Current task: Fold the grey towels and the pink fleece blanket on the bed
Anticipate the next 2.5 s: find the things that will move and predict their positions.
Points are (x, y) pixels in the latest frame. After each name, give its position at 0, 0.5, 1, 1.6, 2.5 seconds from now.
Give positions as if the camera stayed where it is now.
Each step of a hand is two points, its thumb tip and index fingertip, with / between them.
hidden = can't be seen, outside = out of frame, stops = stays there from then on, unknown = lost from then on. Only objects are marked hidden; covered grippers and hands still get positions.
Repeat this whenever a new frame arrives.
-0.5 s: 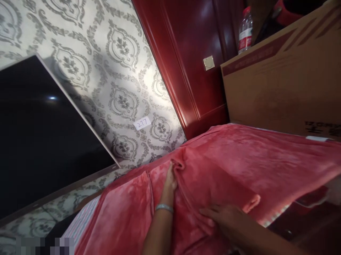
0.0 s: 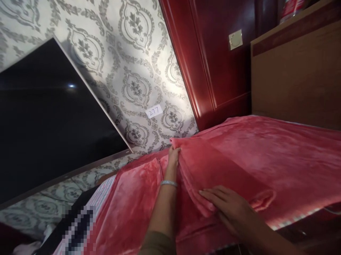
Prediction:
right hand: (217, 207)/(197, 196) (199, 217)/(182, 209) (192, 223)/(178, 218) (186, 215)/(179, 214) (250, 201)/(238, 177)

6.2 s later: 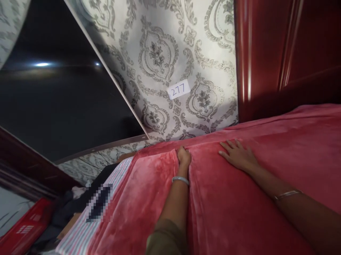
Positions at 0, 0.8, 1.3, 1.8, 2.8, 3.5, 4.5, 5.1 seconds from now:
small pink fleece blanket: (192, 198) (193, 196) (192, 204) (193, 207) (192, 203) (188, 215) (195, 204) (194, 204)
right hand: (219, 150)/(221, 143) (229, 179)/(226, 163) (232, 225)/(221, 197) outside/(209, 221) outside/(209, 224) (203, 225)/(193, 197) (289, 194)/(293, 197) (260, 243)/(244, 205)

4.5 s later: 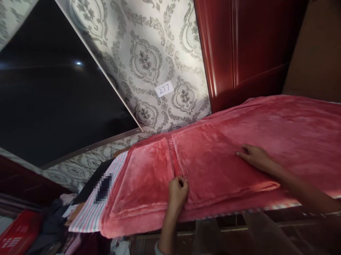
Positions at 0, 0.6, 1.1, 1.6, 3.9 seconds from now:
small pink fleece blanket: (181, 170) (180, 169) (179, 171) (177, 169) (175, 174)
left hand: (185, 180)/(185, 186) (186, 181)/(187, 173) (137, 190)/(133, 182) (121, 200)/(122, 208) (129, 181)/(128, 186)
right hand: (234, 152)/(238, 154) (218, 180)/(211, 164) (194, 198)/(184, 181) (174, 208)/(169, 195) (176, 213)/(168, 197)

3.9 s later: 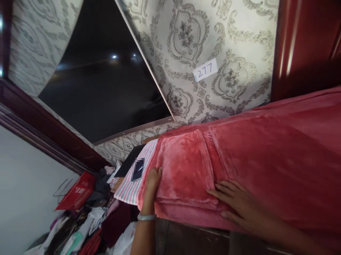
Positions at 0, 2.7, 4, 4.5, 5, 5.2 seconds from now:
small pink fleece blanket: (213, 169) (286, 157) (274, 170) (283, 163) (334, 149) outside
left hand: (161, 166)/(159, 170) (252, 107)/(248, 115) (260, 113)/(258, 113) (267, 103)/(260, 103) (208, 79)/(204, 76) (188, 90)/(184, 91)
right hand: (219, 213)/(207, 192) outside unknown

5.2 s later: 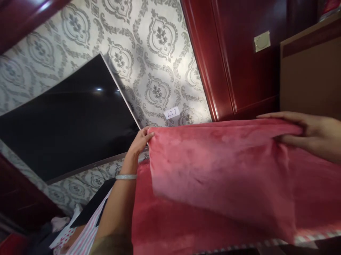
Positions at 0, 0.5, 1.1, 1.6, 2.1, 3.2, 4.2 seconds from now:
small pink fleece blanket: (221, 170) (214, 156) (219, 182) (213, 179) stops
left hand: (156, 132)/(154, 132) (152, 173)/(156, 172) (166, 207)/(169, 203) (202, 192)/(192, 174) (200, 192)/(191, 174) unknown
right hand: (268, 132)/(258, 120) (269, 154)/(257, 148) (284, 207)/(270, 184) (223, 179)/(219, 166) (227, 175)/(225, 165) (230, 152)/(231, 156) (214, 195)/(215, 201)

